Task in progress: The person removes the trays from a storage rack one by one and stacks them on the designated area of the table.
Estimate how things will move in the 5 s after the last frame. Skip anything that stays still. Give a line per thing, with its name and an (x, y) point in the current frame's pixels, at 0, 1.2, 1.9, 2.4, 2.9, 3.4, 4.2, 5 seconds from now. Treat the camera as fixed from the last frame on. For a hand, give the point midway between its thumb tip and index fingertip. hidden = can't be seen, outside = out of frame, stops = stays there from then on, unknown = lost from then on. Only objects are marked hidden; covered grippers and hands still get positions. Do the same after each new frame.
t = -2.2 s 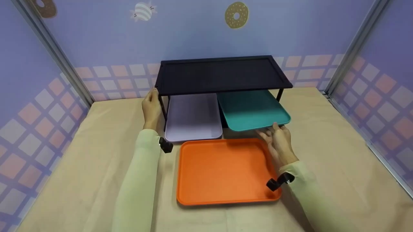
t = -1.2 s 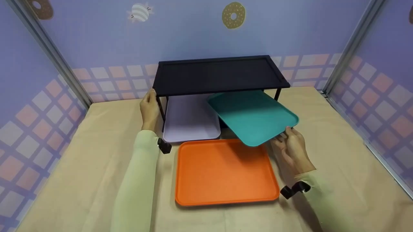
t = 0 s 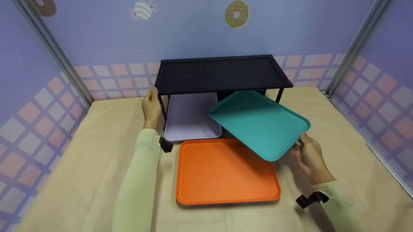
teal tray: (259, 123) (258, 135) (253, 145) (250, 152) (248, 159) (244, 164) (240, 168) (232, 168)
right hand: (295, 128) (301, 134) (297, 138) (293, 140) (287, 143) (284, 144) (279, 147) (273, 149)

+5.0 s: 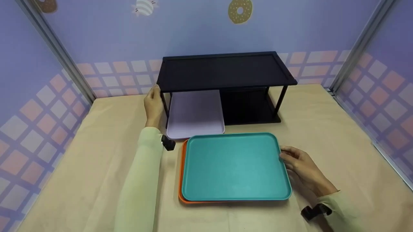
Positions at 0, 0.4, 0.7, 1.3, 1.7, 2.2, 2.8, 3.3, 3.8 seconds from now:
right hand: (276, 147) (272, 151) (273, 150) (271, 153) (272, 151) (263, 129) (224, 119) (219, 122) (217, 121)

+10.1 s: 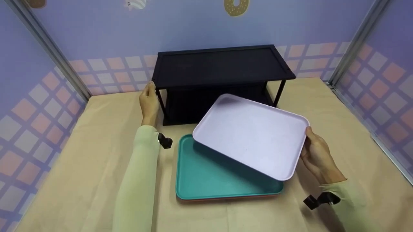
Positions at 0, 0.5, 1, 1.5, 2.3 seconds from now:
lavender tray: hidden (247, 144) (241, 152) (240, 158) (239, 163)

